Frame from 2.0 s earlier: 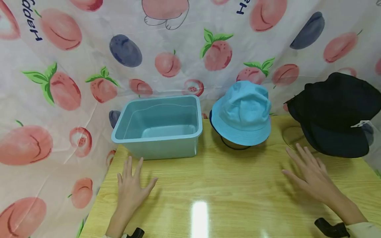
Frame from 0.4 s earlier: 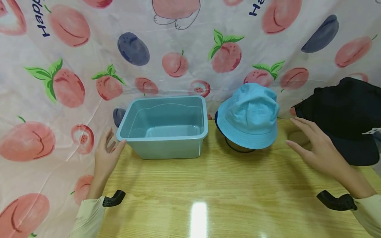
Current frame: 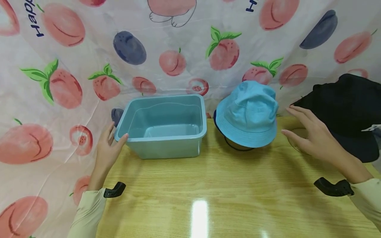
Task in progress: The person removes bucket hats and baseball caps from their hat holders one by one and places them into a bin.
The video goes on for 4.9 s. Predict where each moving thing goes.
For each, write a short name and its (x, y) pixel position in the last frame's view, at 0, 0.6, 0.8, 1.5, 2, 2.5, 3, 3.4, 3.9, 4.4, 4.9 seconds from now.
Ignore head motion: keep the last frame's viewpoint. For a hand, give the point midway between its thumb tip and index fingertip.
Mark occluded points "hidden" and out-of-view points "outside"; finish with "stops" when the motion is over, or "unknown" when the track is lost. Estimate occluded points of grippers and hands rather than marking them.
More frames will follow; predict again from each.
light blue bucket hat: (248, 114) (248, 114) (248, 114) (248, 114) (247, 116) (246, 116) (247, 113) (249, 108) (253, 91) (243, 85) (226, 81)
right hand: (285, 121) (276, 105) (273, 102) (250, 93) (247, 94) (255, 87) (258, 81) (261, 75) (270, 53) (260, 42) (240, 32)

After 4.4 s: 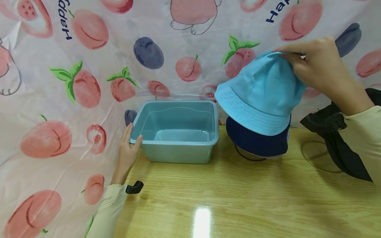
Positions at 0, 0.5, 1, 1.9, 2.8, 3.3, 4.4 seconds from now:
light blue bucket hat: (261, 93) (244, 88) (223, 90) (192, 97) (172, 103) (179, 111) (180, 120)
right hand: (282, 52) (262, 42) (239, 43) (206, 54) (191, 71) (195, 81) (192, 101)

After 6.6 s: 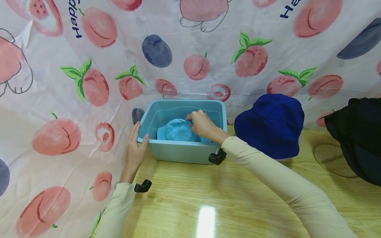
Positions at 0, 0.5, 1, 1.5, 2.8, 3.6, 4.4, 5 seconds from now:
right hand: (189, 122) (191, 123) (193, 120) (201, 114) (227, 108) (241, 103) (255, 101) (264, 104)

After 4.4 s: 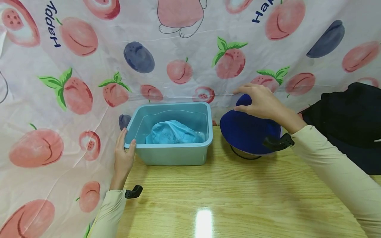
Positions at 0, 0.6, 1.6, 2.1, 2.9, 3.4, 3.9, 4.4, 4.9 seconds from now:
dark blue bucket hat: (251, 126) (251, 126) (251, 124) (251, 123) (252, 119) (251, 117) (250, 113) (251, 108) (252, 104)
right hand: (235, 101) (244, 104) (255, 101) (259, 96) (261, 87) (262, 84) (263, 80) (263, 75) (266, 69)

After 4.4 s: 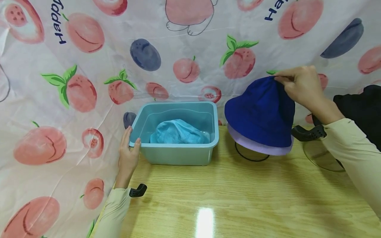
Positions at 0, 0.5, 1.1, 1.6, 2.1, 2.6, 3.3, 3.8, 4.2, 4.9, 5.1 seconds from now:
dark blue bucket hat: (261, 112) (263, 107) (262, 100) (256, 97) (248, 94) (234, 92) (209, 99) (198, 99) (191, 100) (179, 106) (176, 108)
right hand: (275, 77) (278, 70) (278, 58) (269, 52) (256, 45) (241, 44) (214, 52) (204, 54) (197, 57) (184, 68) (180, 71)

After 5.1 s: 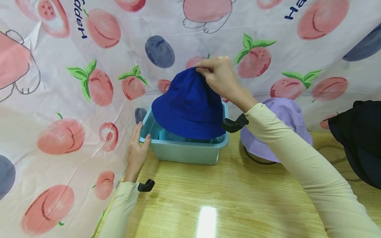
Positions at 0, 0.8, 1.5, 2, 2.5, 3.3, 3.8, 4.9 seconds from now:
dark blue bucket hat: (190, 106) (191, 112) (193, 117) (193, 120) (188, 123) (187, 127) (186, 127) (192, 126)
right hand: (196, 68) (195, 80) (200, 87) (200, 93) (190, 105) (191, 115) (194, 114) (209, 105)

